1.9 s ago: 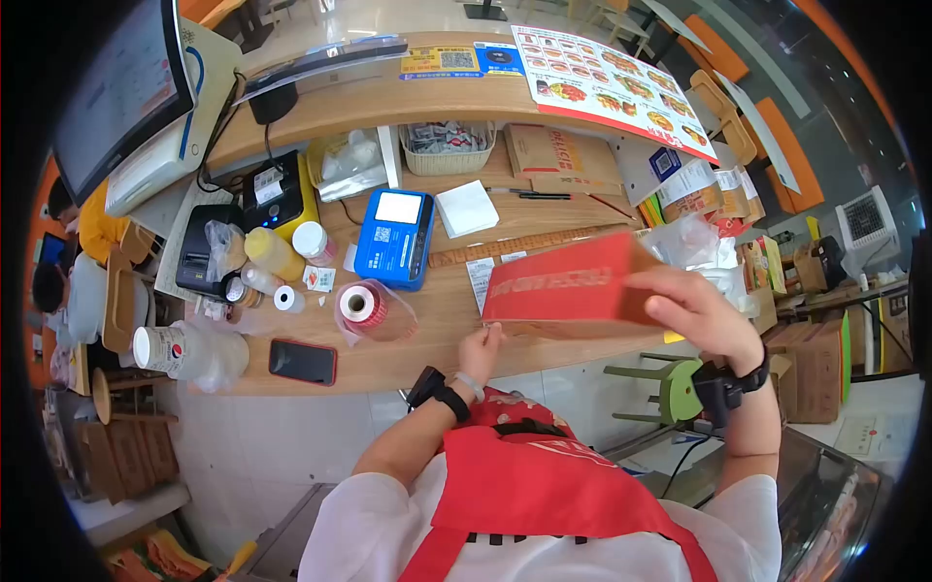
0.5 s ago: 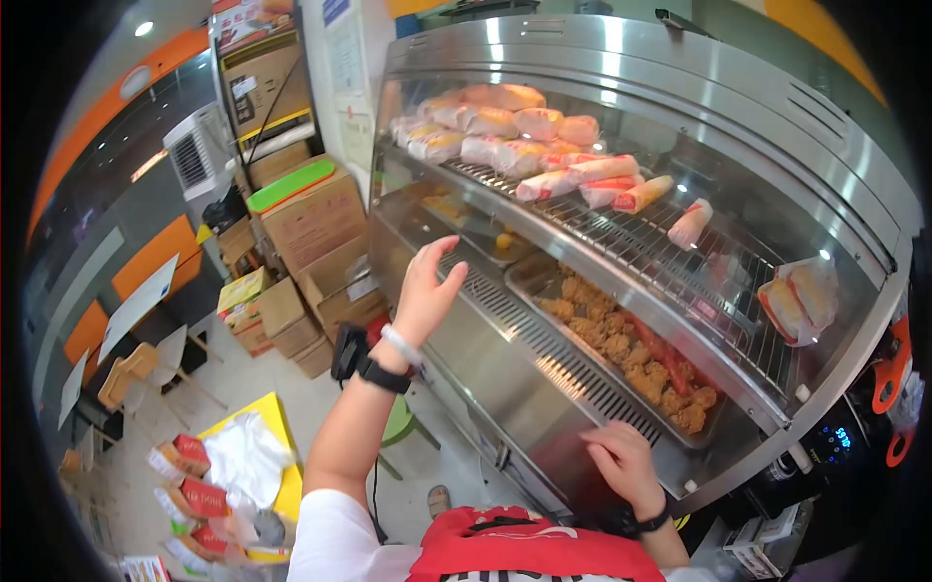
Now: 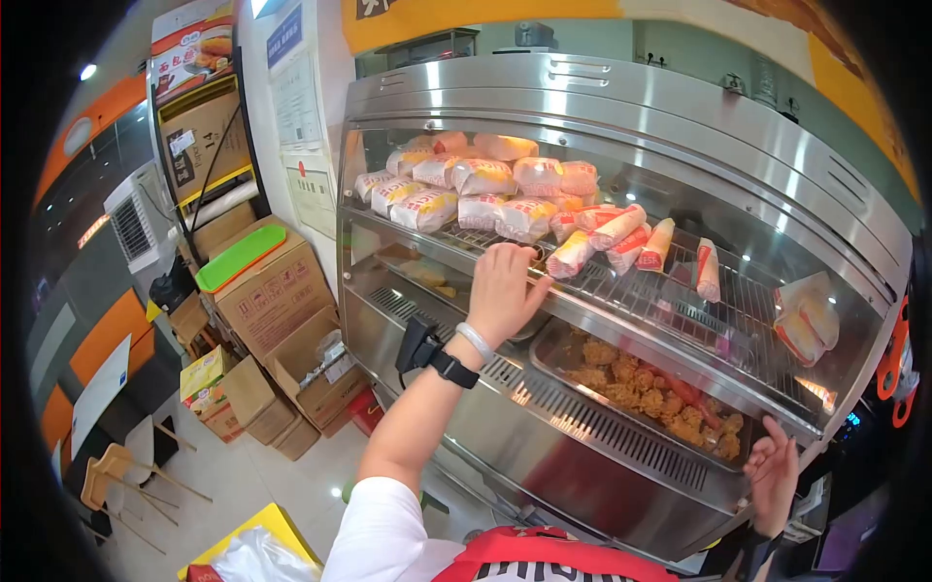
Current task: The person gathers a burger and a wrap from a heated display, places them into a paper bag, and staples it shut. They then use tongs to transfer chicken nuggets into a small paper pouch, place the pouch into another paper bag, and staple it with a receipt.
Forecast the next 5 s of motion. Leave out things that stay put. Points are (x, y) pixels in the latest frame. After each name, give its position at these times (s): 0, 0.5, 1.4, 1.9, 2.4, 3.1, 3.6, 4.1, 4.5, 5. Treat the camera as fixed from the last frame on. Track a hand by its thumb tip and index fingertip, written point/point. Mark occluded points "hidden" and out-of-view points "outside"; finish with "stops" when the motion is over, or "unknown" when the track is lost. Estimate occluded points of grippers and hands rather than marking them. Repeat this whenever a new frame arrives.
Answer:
wrapped burger: (425, 210) (425, 210) (413, 206) (446, 459) outside hidden hidden hidden hidden hidden
upper glass display door: (597, 240) (584, 236) (614, 226) (517, 168) stops
left hand: (545, 278)/(533, 249) (501, 323)/(504, 313) (400, 210)/(393, 206) (404, 456)/(428, 435) outside unknown
right hand: (795, 434)/(768, 420) (836, 420)/(811, 403) (866, 413)/(832, 385) (641, 437)/(606, 433) outside unknown

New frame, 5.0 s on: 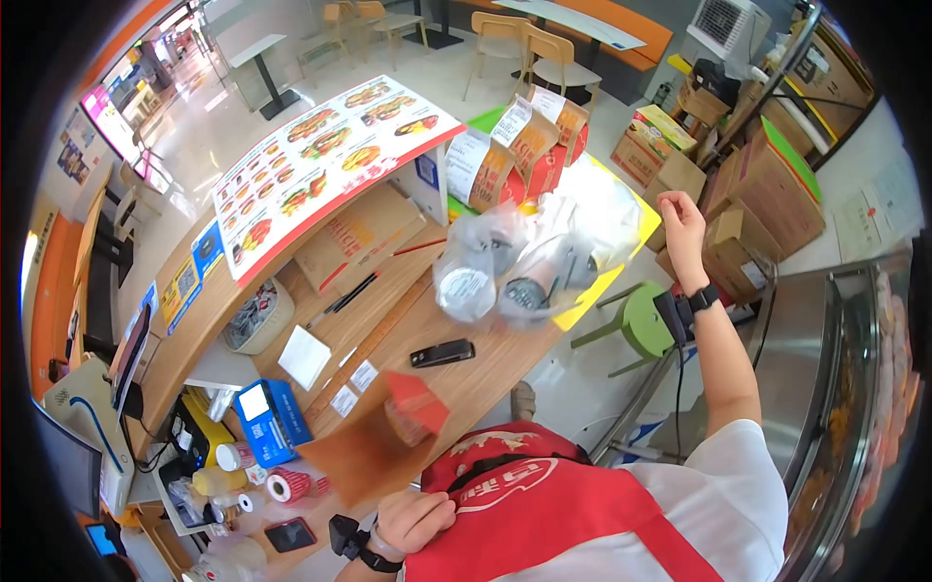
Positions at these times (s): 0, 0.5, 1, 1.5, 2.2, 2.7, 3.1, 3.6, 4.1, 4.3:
white paper pouch: hidden hidden hidden (530, 232) (642, 217) (662, 373) (660, 436) (718, 429) (749, 435) (759, 425)
left hand: (454, 510)/(451, 504) (531, 431)/(533, 418) (534, 414)/(534, 404) (546, 401)/(547, 393) (597, 336)/(597, 322) (663, 385)/(676, 370) (668, 448)/(682, 436) (724, 450)/(738, 440) (735, 443)/(748, 444) (747, 429)/(757, 428)
right hand: (664, 202)/(660, 199) (551, 246)/(541, 248) (546, 265)/(521, 268) (538, 255)/(527, 254) (650, 193)/(645, 193) (654, 337)/(650, 332) (664, 398)/(657, 394) (725, 401)/(717, 397) (771, 451)/(756, 428) (779, 444)/(768, 420)

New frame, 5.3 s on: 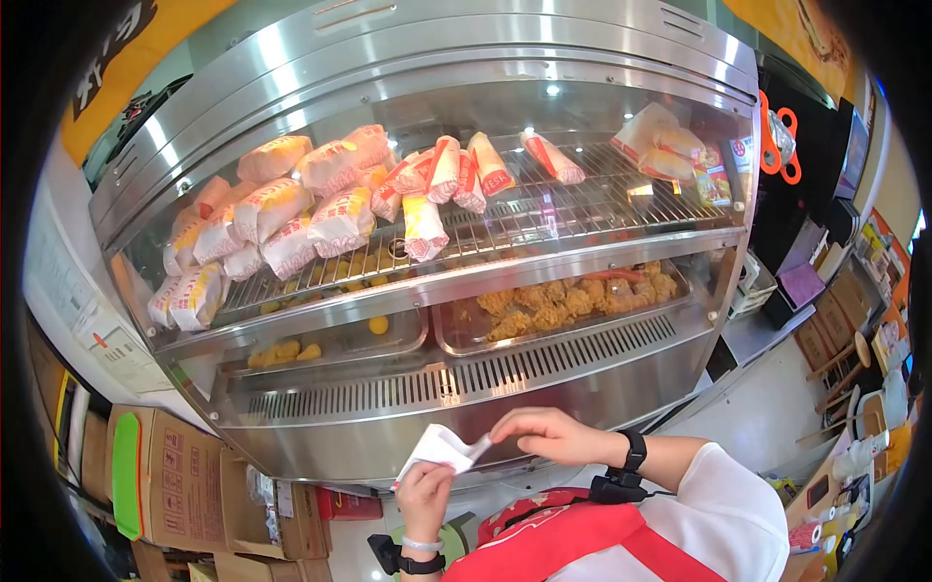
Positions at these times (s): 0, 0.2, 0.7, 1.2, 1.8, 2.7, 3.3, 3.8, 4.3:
white paper pouch: (443, 454) (467, 460) (468, 452) (480, 494) (449, 520) (452, 497) (492, 448) (497, 431) (444, 445)
metal tongs: hidden hidden hidden hidden hidden hidden (622, 298) (645, 266) (486, 404)
lower glass display door: (459, 338) (459, 338) (459, 338) (459, 338) (438, 344) (412, 137) (391, 159) stops
left hand: (451, 477)/(451, 472) (468, 473)/(468, 469) (479, 476)/(481, 472) (434, 490)/(450, 472) (388, 513)/(418, 500) (398, 500)/(425, 482) (439, 443)/(470, 429) (441, 440)/(472, 418) (399, 462)/(424, 445)
right hand: (517, 441)/(498, 442) (510, 476)/(483, 470) (511, 467)/(492, 461) (491, 508)/(457, 488) (477, 468)/(464, 451) outside (663, 319)/(669, 307) (668, 272)/(671, 261) (529, 371)/(530, 360)

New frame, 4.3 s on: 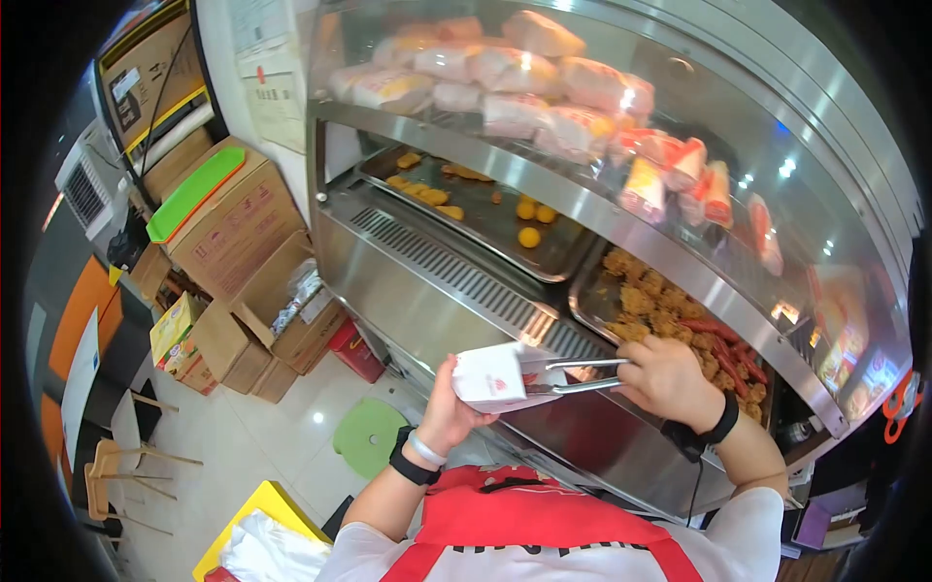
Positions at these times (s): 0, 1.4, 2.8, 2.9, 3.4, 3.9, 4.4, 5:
white paper pouch: (499, 377) (378, 298) (464, 377) (466, 374) (502, 400) (475, 405) (454, 421) (614, 557)
metal tongs: (571, 377) (462, 192) (501, 374) (535, 374) (713, 362) hidden hidden hidden
lower glass display door: (648, 124) (648, 124) (648, 124) (648, 124) (648, 124) (666, 167) (661, 395) (769, 446)
chicken nuggets: hidden (373, 298) (463, 369) (459, 375) (499, 397) (473, 401) (472, 422) hidden
left hand: (452, 358)/(483, 363) (342, 290)/(379, 292) (445, 345)/(478, 365) (453, 348)/(484, 364) (489, 377)/(514, 387) (457, 366)/(489, 386) (477, 386)/(492, 415) (637, 537)/(620, 560)
right hand: (626, 382)/(637, 374) (482, 207)/(500, 222) (531, 409)/(554, 410) (579, 421)/(589, 419) (705, 382)/(721, 369) (655, 97)/(681, 85) (498, 487)/(522, 409) (608, 569)/(629, 558)

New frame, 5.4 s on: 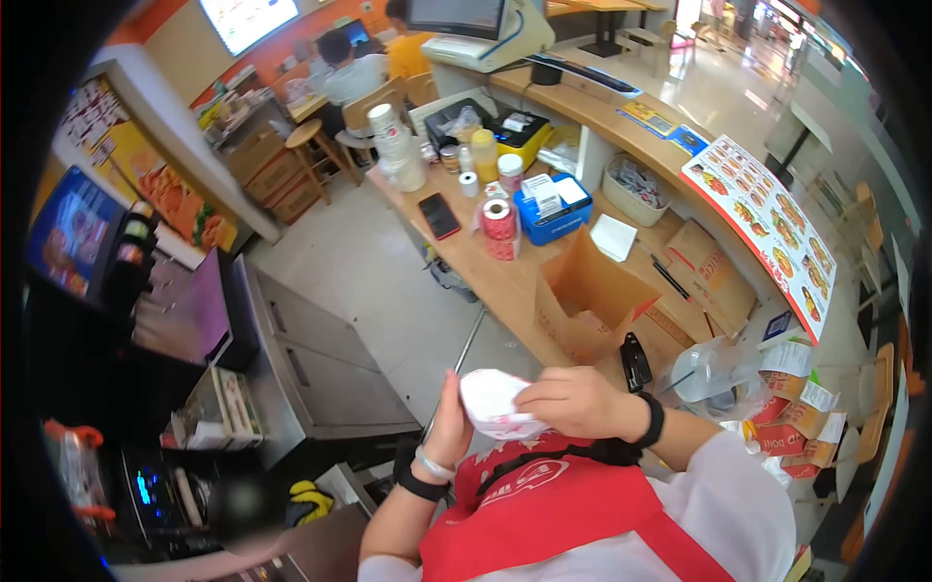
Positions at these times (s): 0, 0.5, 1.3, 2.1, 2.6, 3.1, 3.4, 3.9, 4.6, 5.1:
brown and red paper bag: (590, 298) (610, 304) (570, 313) (560, 312) (552, 311) (562, 313) (558, 326) (532, 307) (534, 303) (553, 305)
wrapped burger: (585, 329) (585, 329) hidden hidden hidden (579, 344) (577, 349) (566, 354) stops
white paper pouch: (499, 403) (653, 332) (566, 276) hidden hidden (550, 299) (558, 290) (555, 279) (549, 275) (546, 289)
chicken nuggets: hidden hidden hidden hidden hidden (551, 297) (556, 288) (555, 275) (549, 270) (550, 281)
left hand: (446, 369)/(496, 374) (527, 286)/(546, 279) (518, 287)/(531, 282) (495, 310)/(510, 313) (501, 308)/(520, 306) (506, 308)/(515, 304) (502, 311)/(509, 308) (486, 294)/(493, 291) (486, 291)/(490, 287) (490, 302)/(495, 298)
right hand: (544, 416)/(533, 413) (704, 303)/(696, 299) (580, 281)/(584, 270) (549, 316)/(561, 313) (547, 312)/(558, 312) (542, 340)/(548, 346) (623, 287)/(630, 289) (598, 288)/(600, 294) (601, 293)/(608, 293) (613, 272)/(622, 281)

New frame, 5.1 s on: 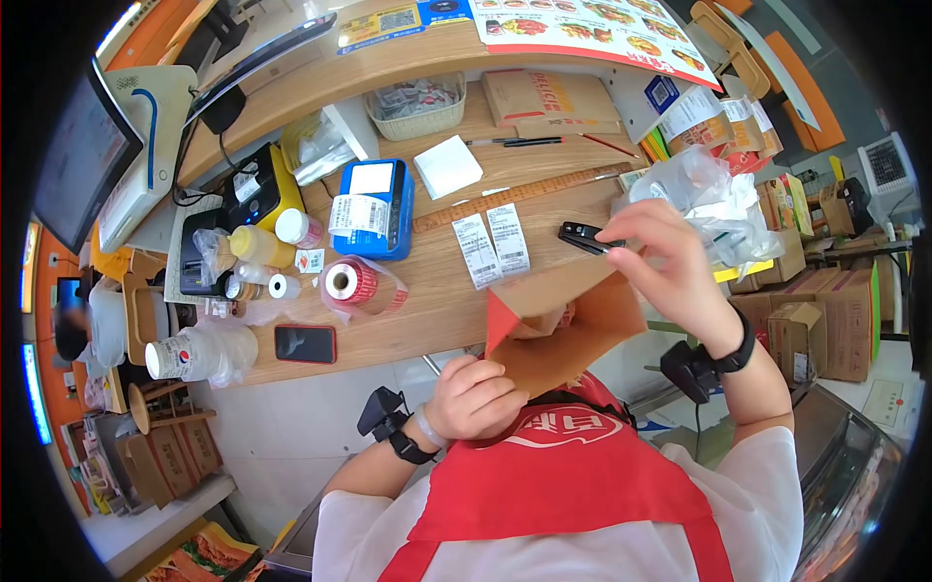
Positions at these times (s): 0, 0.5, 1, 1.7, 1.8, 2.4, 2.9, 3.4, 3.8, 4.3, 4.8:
brown and red paper bag: (561, 327) (570, 330) (562, 332) (558, 308) (558, 315) (584, 322) hidden hidden hidden hidden hidden
white paper pouch: (536, 323) (546, 320) (547, 319) (582, 298) (588, 295) (629, 270) (792, 380) (789, 377) (819, 387) (822, 392) (797, 410)
lower glass display door: hidden hidden hidden hidden hidden hidden (807, 535) (807, 535) (781, 531) (830, 514) hidden
chicken nuggets: (538, 317) (541, 318) (540, 318) hidden hidden hidden hidden (792, 376) (820, 391) (822, 394) (795, 414)
left hand: (512, 396)/(523, 396) (513, 403)/(524, 402) (506, 411)/(515, 408) (509, 363)/(530, 353) (505, 360)/(528, 349) (624, 424)/(632, 411) (788, 355)/(789, 374) (801, 363)/(797, 386) (834, 366)/(831, 392) (840, 366)/(828, 394) (817, 386)/(809, 407)
right hand: (611, 255)/(621, 250) (871, 385)/(780, 563) (890, 363)/(818, 472) (543, 324)/(540, 311) (531, 323)/(519, 304) (640, 279)/(634, 284) (777, 383)/(775, 378) (835, 477)/(834, 481) (787, 491)/(789, 492) (849, 484)/(857, 476) unknown

